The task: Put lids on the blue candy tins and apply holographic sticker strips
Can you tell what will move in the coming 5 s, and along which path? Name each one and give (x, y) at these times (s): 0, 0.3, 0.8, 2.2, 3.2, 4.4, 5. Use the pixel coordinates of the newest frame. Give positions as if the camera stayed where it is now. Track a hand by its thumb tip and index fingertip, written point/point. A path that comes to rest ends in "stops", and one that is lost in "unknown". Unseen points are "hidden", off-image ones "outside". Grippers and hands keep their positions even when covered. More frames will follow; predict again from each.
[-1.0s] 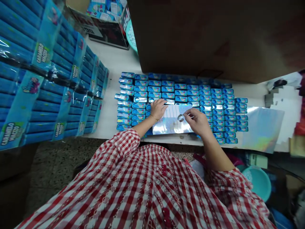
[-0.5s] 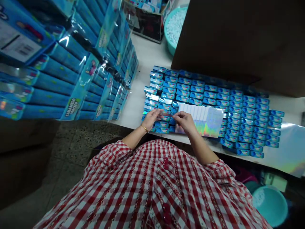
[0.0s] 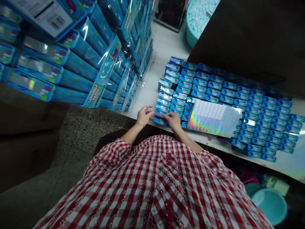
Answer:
row of blue candy tins: (167, 91) (167, 91) (167, 91) (167, 91) (167, 91) (167, 91) (151, 84)
holographic sticker strip: hidden hidden hidden (218, 117) (158, 120) hidden hidden
left hand: (154, 112)/(153, 107) (153, 110)/(152, 105) (151, 109)/(154, 106) (211, 117)/(211, 111) (153, 117)/(152, 112) (173, 117)/(170, 106) (156, 108)/(153, 97)
right hand: (163, 114)/(164, 118) (161, 113)/(162, 116) (166, 119)/(161, 114) (229, 121)/(226, 123) (161, 121)/(162, 124) (163, 95)/(168, 84) (155, 73)/(163, 65)

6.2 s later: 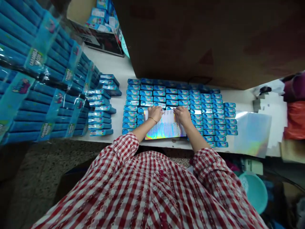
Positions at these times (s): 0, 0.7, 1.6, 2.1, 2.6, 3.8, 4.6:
holographic sticker strip: hidden (181, 121) (125, 139) (129, 138) hidden hidden hidden
left hand: (164, 112)/(163, 112) (166, 112)/(168, 111) (121, 137)/(118, 135) (124, 137)/(122, 134) (160, 114)/(159, 108) (163, 111)/(162, 111) (163, 111)/(162, 111)
right hand: (175, 112)/(173, 109) (180, 121)/(180, 123) (127, 138)/(131, 140) (133, 139)/(134, 137) (179, 111)/(178, 106) (183, 115)/(180, 111) (182, 114)/(180, 112)

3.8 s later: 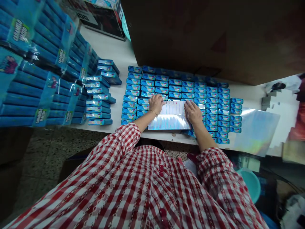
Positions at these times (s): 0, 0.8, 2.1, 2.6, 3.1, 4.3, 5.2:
holographic sticker strip: hidden hidden hidden hidden hidden (193, 119) (124, 117)
left hand: (165, 103)/(163, 103) (165, 103)/(164, 103) (119, 121)/(118, 117) (119, 122)/(117, 119) (119, 118)/(119, 114) (178, 104)/(178, 103) (119, 116)/(118, 112)
right hand: (185, 108)/(183, 104) (184, 107)/(182, 105) (131, 120)/(134, 123) (129, 122)/(131, 124) (134, 127)/(132, 122) (197, 120)/(195, 121) (128, 116)/(130, 118)

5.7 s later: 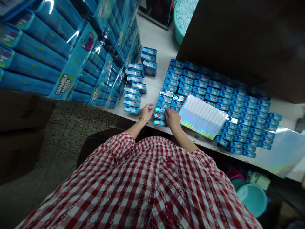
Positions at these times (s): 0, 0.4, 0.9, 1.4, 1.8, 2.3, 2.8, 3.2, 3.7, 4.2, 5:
holographic sticker sheet with white backing: (203, 117) (203, 117) (207, 117) (204, 117) (212, 118) (225, 121) (213, 131) (221, 134) (221, 127) (211, 120) (207, 117)
holographic sticker strip: hidden hidden hidden hidden hidden hidden hidden hidden hidden (207, 107) (158, 102)
left hand: (153, 109)/(153, 105) (183, 104)/(182, 98) (189, 106)/(189, 97) (186, 110)/(187, 99) (194, 106)/(195, 100) (215, 114)/(214, 114) (217, 111)/(214, 110) (212, 101)/(203, 104) (202, 103)/(200, 104) (192, 96)/(192, 97) (154, 101)/(153, 96)
right hand: (165, 112)/(164, 109) (204, 117)/(203, 111) (228, 124)/(232, 118) (222, 126)/(224, 119) (234, 129)/(235, 121) (219, 126)/(224, 114) (233, 133)/(229, 130) (256, 120)/(250, 123) (200, 105)/(195, 100) (212, 106)/(208, 107) (165, 103)/(163, 105)

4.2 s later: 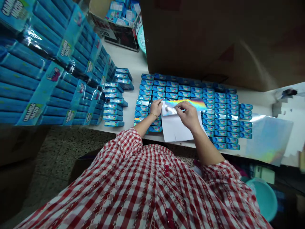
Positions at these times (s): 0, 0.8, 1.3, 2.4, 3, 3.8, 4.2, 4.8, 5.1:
holographic sticker strip: (171, 109) (137, 112) (140, 113) hidden hidden hidden hidden hidden (140, 114)
holographic sticker strip: hidden hidden hidden hidden hidden (168, 108) (151, 105) (136, 112) (138, 107)
left hand: (163, 102)/(163, 102) (132, 112)/(131, 108) (133, 113)/(133, 110) (163, 109)/(164, 103) (163, 103)/(163, 104) (162, 103)/(162, 104) (146, 103)/(147, 104) (133, 111)/(132, 108) (134, 107)/(133, 104)
right hand: (174, 108)/(173, 109) (141, 112)/(141, 114) (143, 115)/(142, 112) (166, 104)/(163, 102) (169, 105)/(166, 105) (168, 106)/(168, 108) (154, 104)/(156, 106) (142, 112)/(142, 114) (143, 107)/(142, 109)

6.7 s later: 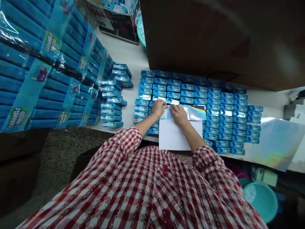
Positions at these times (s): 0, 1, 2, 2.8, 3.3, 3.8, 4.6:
holographic sticker sheet with white backing: (182, 126) (178, 125) (174, 124) (174, 124) (183, 126) (181, 127) (176, 128)
holographic sticker strip: hidden (172, 109) (138, 101) hidden hidden hidden hidden
left hand: (167, 106)/(166, 107) (164, 104)/(164, 106) (133, 100)/(132, 96) (151, 95)/(153, 95) (167, 111)/(166, 106) (169, 106)/(168, 107) (148, 97)/(152, 98)
right hand: (172, 110)/(168, 108) (173, 109)/(173, 111) (142, 102)/(142, 104) (169, 96)/(166, 94) (173, 106)/(171, 102) (173, 112)/(170, 108) (158, 100)/(160, 102)

